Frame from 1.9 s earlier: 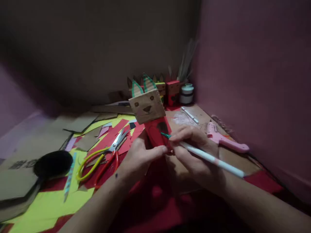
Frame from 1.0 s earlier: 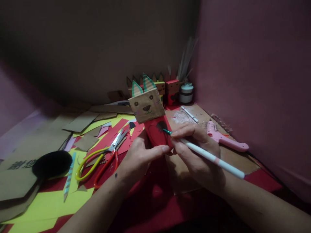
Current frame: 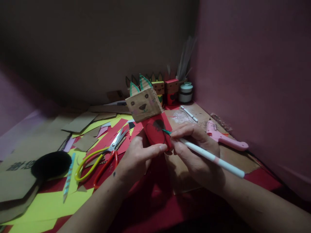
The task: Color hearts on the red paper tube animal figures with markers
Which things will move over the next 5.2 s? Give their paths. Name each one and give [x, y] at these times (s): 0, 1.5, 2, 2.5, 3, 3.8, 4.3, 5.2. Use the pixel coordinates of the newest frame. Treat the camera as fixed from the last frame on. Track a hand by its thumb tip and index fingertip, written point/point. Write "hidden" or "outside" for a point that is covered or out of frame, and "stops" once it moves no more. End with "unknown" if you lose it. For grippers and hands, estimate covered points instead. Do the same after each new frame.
white marker with green tip: [204, 153] [200, 154] [197, 156] [199, 156] [196, 159] [198, 158] [200, 159] [201, 154]
left hand: [169, 147]/[172, 134] [170, 148]/[170, 133] [169, 147]/[168, 135] [168, 145]/[167, 135] [168, 149]/[167, 132] [169, 145]/[167, 136] stops
right hand: [174, 141]/[174, 142] [171, 145]/[170, 145] [168, 143]/[168, 140] [169, 142]/[167, 139] [166, 146]/[164, 142] [169, 145]/[166, 144] [170, 145]/[166, 145] [170, 140]/[168, 140]

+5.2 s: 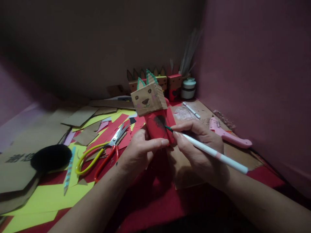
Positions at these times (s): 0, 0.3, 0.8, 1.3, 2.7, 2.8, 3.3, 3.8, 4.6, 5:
red paper tube animal with cardboard head and green ears: [153, 115] [154, 115] [155, 115] [155, 115] [154, 116] [154, 116] [153, 115] [151, 113] [152, 115] [142, 117]
white marker with green tip: [207, 149] [207, 148] [207, 149] [205, 151] [206, 152] [205, 151] [204, 120] [199, 137] [201, 135] [195, 145]
left hand: [172, 140]/[169, 131] [173, 140]/[170, 132] [173, 140]/[172, 131] [173, 141]/[170, 130] [174, 144]/[174, 135] [175, 142]/[174, 133] [171, 135]/[171, 130] [165, 134]/[168, 131] [167, 137]/[169, 130] [158, 142]/[158, 136]
right hand: [174, 135]/[172, 134] [174, 134]/[172, 134] [174, 133]/[171, 131] [172, 136]/[170, 135] [171, 137]/[171, 136] [170, 139]/[170, 137] [173, 118]/[172, 120] [169, 132]/[170, 128] [169, 131]/[171, 131] [160, 139]/[161, 140]

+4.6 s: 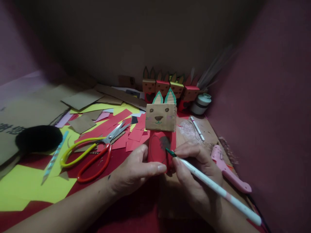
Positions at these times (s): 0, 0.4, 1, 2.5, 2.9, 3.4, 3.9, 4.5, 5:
red paper tube animal with cardboard head and green ears: [161, 133] [150, 134] [131, 129] [134, 132] stops
white marker with green tip: [212, 184] [203, 196] [171, 190] [177, 193] [176, 195] [177, 198] [177, 200] [181, 199] [182, 198]
left hand: [171, 166]/[174, 156] [161, 173]/[162, 163] [135, 169]/[145, 151] [139, 169]/[149, 150] [140, 170]/[150, 148] [139, 172]/[150, 151] [140, 173]/[149, 154] stops
right hand: [175, 159]/[178, 163] [163, 166]/[164, 171] [143, 160]/[139, 163] [148, 163]/[146, 167] [146, 163]/[145, 168] [146, 165]/[144, 171] [144, 169]/[142, 174] [147, 165]/[147, 173] [147, 164]/[147, 171]

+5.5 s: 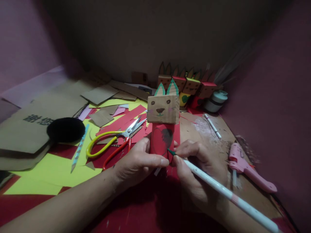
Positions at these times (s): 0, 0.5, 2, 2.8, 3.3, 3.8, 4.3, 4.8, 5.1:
white marker with green tip: [222, 189] [223, 189] [208, 192] [211, 196] [216, 189] [215, 195] [216, 190] [215, 195] [214, 194]
left hand: [174, 164]/[177, 145] [175, 164]/[177, 145] [176, 167]/[172, 153] [174, 166]/[171, 154] [174, 164]/[171, 153] [174, 164]/[172, 152] stops
right hand: [176, 155]/[179, 162] [176, 157]/[180, 161] [174, 162]/[174, 162] [176, 164]/[172, 169] [180, 160]/[177, 162] stops

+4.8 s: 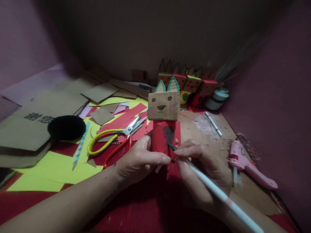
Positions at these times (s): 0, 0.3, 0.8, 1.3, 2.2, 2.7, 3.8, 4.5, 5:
white marker with green tip: [216, 190] [215, 189] [223, 186] [211, 192] [214, 187] [210, 190] [208, 192] [210, 191] [208, 188]
left hand: [176, 162]/[173, 147] [177, 161]/[173, 147] [178, 163]/[172, 152] [177, 163]/[171, 152] [176, 162]/[170, 151] [177, 162]/[171, 152] [178, 166]/[172, 153] [178, 165]/[169, 153] [176, 163]/[173, 147]
right hand: [180, 159]/[177, 161] [180, 157]/[178, 160] [185, 154]/[187, 156] [177, 161]/[176, 163] [178, 158]/[177, 156] [175, 160]/[173, 159] [176, 163]/[174, 164] [177, 164]/[171, 162] [179, 164]/[170, 159]

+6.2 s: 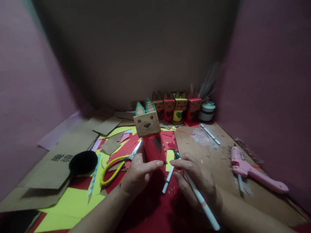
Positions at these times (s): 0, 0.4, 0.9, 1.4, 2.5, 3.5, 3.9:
white marker with green tip: [196, 190] [193, 199] [187, 197] [182, 196] [181, 191] stops
left hand: [168, 159]/[168, 148] [166, 157]/[163, 143] [165, 159]/[165, 143] [165, 159]/[165, 144] [167, 158]/[165, 150] [165, 161]/[164, 159] [168, 160]/[165, 161]
right hand: [178, 173]/[171, 165] [174, 178]/[167, 173] [169, 181]/[159, 176] [167, 185]/[161, 178] [165, 182]/[160, 173] stops

